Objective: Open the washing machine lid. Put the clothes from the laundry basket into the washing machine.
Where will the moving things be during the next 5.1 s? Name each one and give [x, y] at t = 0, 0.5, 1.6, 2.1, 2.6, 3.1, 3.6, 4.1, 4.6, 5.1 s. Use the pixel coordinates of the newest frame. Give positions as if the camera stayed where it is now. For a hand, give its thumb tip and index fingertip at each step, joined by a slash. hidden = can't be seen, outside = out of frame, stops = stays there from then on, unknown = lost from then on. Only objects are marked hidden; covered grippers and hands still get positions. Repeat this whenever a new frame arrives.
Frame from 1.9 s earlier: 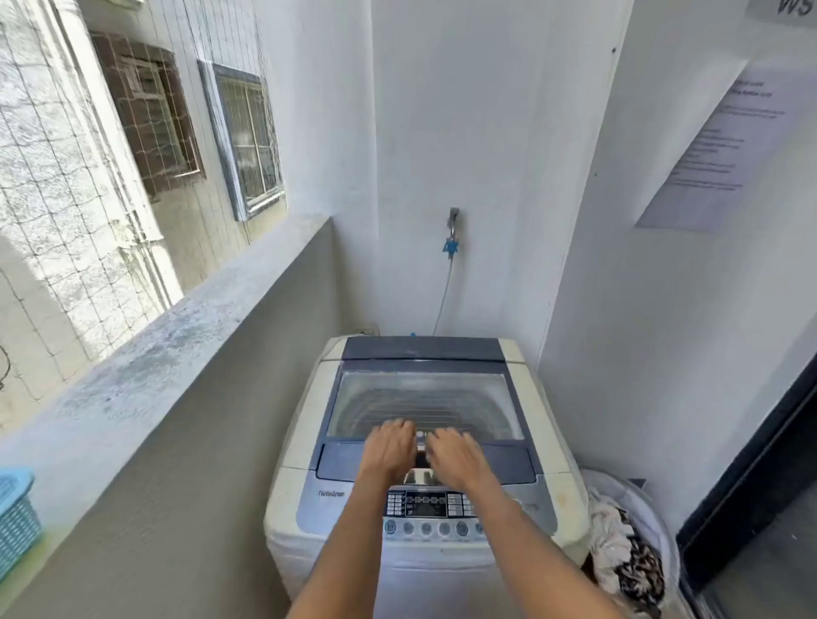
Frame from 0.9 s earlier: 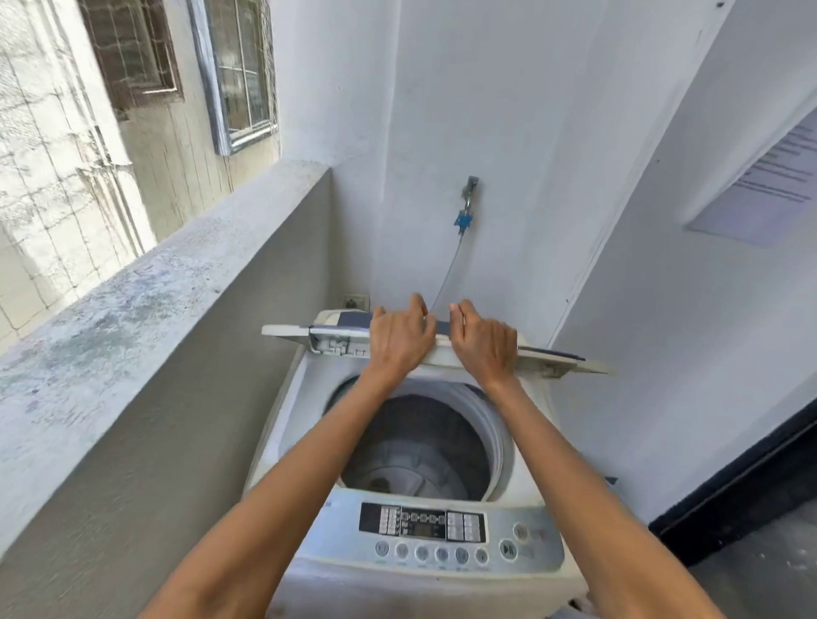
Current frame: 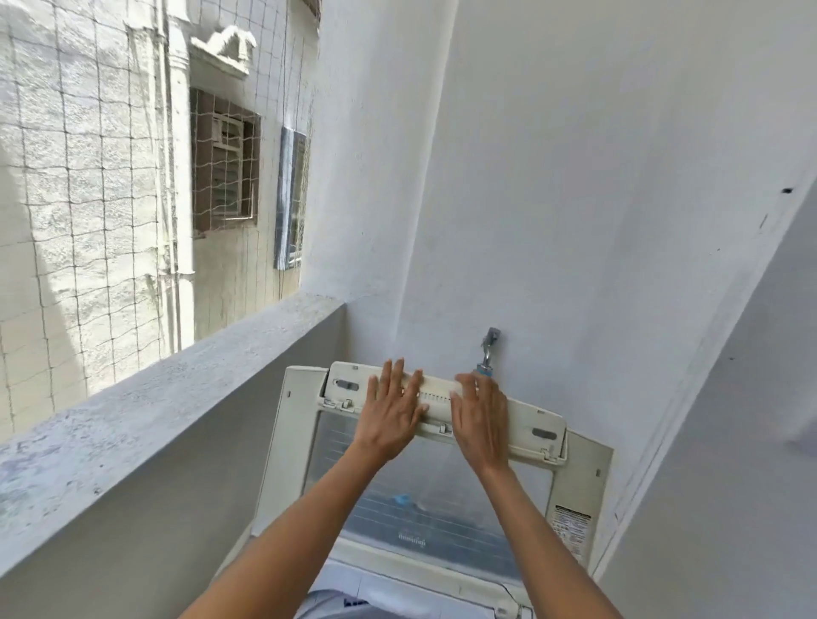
washing machine lid: [428, 475] [409, 495] hidden hidden [344, 429] stops
left hand: [425, 399]/[415, 366] [453, 493]/[447, 452] outside outside outside outside outside outside outside outside
right hand: [458, 394]/[459, 387] [461, 496]/[461, 480] outside outside outside outside outside outside outside outside

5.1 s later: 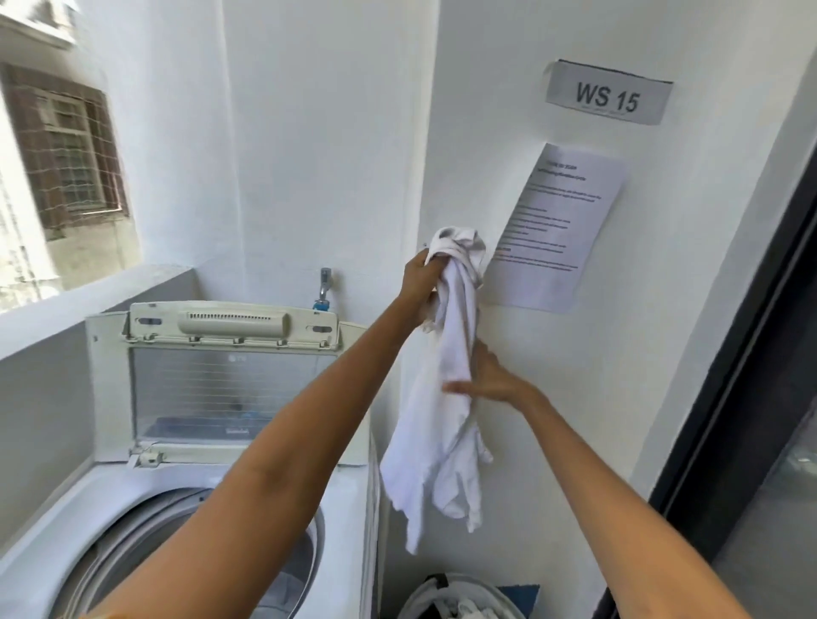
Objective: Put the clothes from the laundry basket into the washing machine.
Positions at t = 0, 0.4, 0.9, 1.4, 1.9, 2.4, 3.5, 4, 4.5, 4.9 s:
white T-shirt: [437, 396] [371, 373] [203, 463] [218, 587] [245, 615] stops
white T-shirt: hidden hidden hidden outside outside outside outside [452, 606] [460, 597] [471, 535]
left hand: [444, 260]/[452, 261] [352, 263]/[341, 275] [227, 365]/[222, 371] [200, 533]/[200, 529] [250, 513]/[260, 513] [456, 513]/[458, 517] [465, 538]/[462, 550] [461, 541]/[459, 547] [445, 538]/[444, 531] [492, 467]/[491, 471]
right hand: [440, 386]/[465, 335] [376, 318]/[378, 293] [248, 422]/[258, 401] [248, 559]/[265, 533] [264, 528]/[264, 519] [453, 512]/[454, 513] [463, 603]/[475, 580] [484, 610]/[501, 594] [504, 538]/[503, 546] [488, 446]/[491, 447]

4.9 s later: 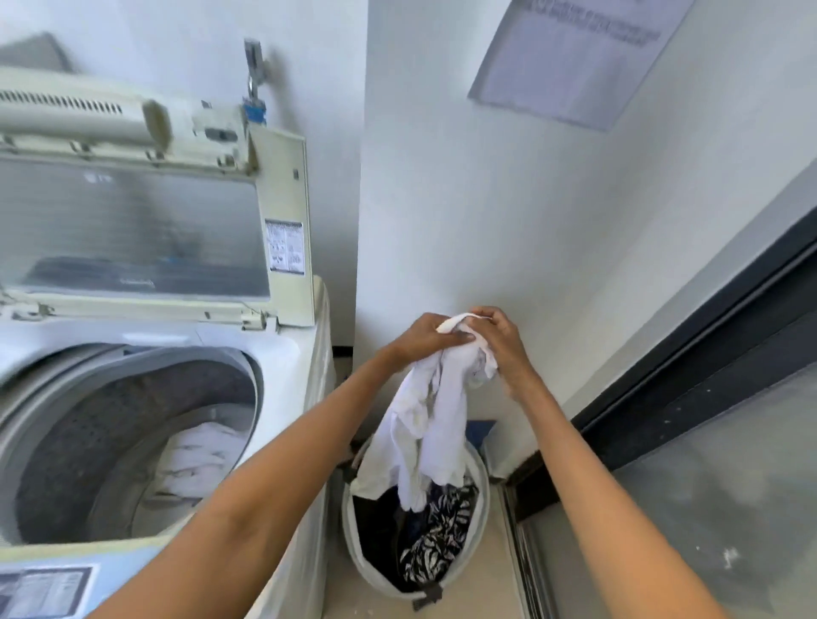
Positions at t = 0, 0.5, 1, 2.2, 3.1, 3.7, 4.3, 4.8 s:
white T-shirt: [428, 415] [420, 295] [414, 287] [78, 162] [46, 411] [134, 471] [188, 467] [188, 467]
left hand: [464, 340]/[463, 345] [419, 58]/[429, 40] [276, 52]/[313, 43] outside outside [125, 429]/[141, 424] [406, 389]/[414, 389] [408, 454]/[410, 454]
right hand: [463, 317]/[467, 317] [516, 220]/[520, 236] outside [194, 98]/[228, 98] [127, 355]/[160, 343] [165, 437]/[160, 445] [414, 392]/[407, 393] [443, 466]/[457, 462]

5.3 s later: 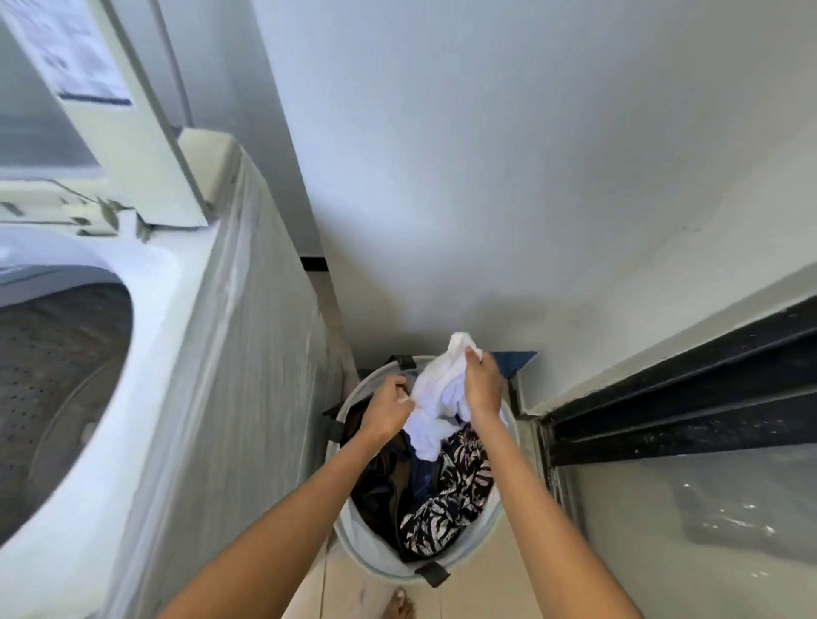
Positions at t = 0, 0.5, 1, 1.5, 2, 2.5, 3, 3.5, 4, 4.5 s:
white collared shirt: [440, 396] [445, 341] [206, 48] hidden hidden hidden hidden hidden hidden outside
left hand: [410, 404]/[405, 387] [408, 234]/[407, 252] unknown
right hand: [469, 351]/[464, 359] [463, 128]/[481, 178] outside/[713, 17] unknown

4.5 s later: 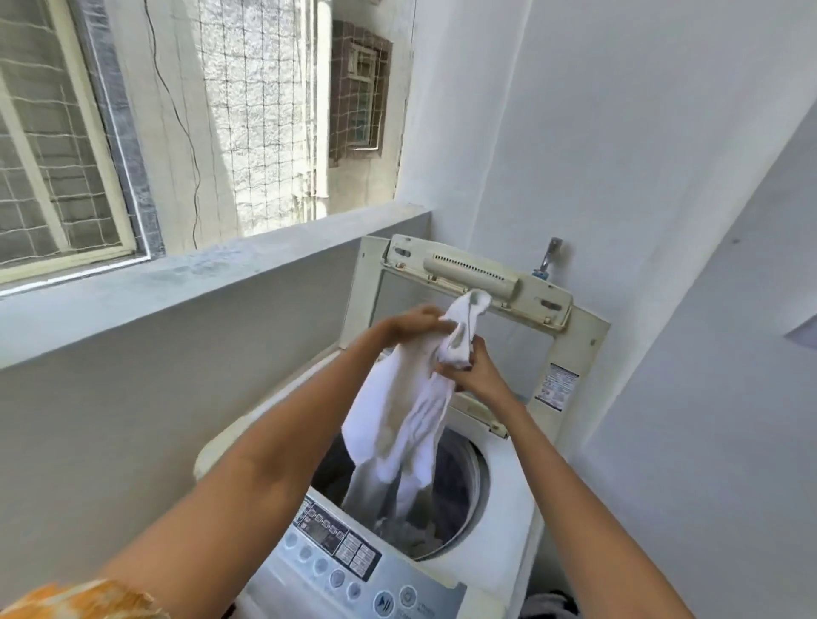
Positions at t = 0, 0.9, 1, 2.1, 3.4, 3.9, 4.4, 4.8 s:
white collared shirt: [406, 408] [374, 505] [409, 517] stops
blue and grey striped polo shirt: hidden hidden hidden outside outside outside [656, 595] [668, 553]
left hand: [452, 327]/[449, 334] [377, 432]/[383, 435] [395, 430]/[405, 433] outside outside outside [602, 554]/[600, 565] [745, 497]/[738, 506]
right hand: [432, 368]/[451, 342] [413, 481]/[403, 482] [419, 469]/[410, 464] outside outside [653, 604]/[648, 606] [749, 583]/[731, 589] [687, 548]/[713, 550]

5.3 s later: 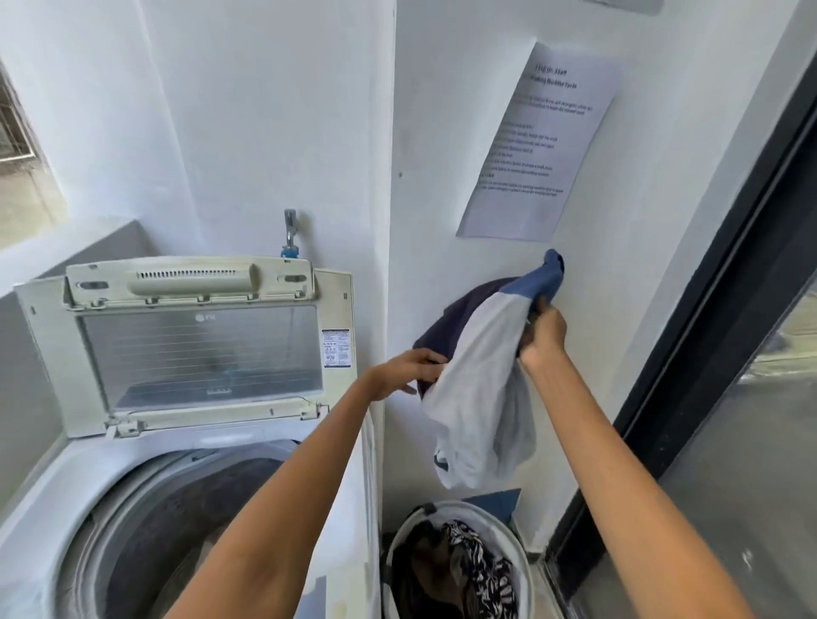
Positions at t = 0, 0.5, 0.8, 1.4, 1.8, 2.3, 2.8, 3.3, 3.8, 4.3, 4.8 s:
blue and grey striped polo shirt: [483, 376] [463, 413] [449, 449] [463, 437] [455, 403] [421, 389] [448, 381] [409, 375] [287, 291] [196, 437] [199, 522]
left hand: [447, 371]/[447, 367] [445, 323]/[446, 321] [471, 311]/[480, 310] [472, 343]/[457, 283] [473, 270]/[461, 288] [388, 268]/[374, 256] [393, 247]/[396, 238] [412, 227]/[396, 204] [278, 148]/[265, 120] [174, 304]/[164, 281] [155, 472]/[159, 442]
right hand: [534, 300]/[523, 294] [521, 345]/[510, 346] [471, 363]/[479, 358] [469, 293]/[485, 307] [465, 362]/[484, 326] [535, 312]/[527, 302] [497, 245]/[493, 230] [434, 319]/[456, 271] [300, 273]/[295, 265] [226, 429]/[233, 405] [257, 453]/[248, 451]

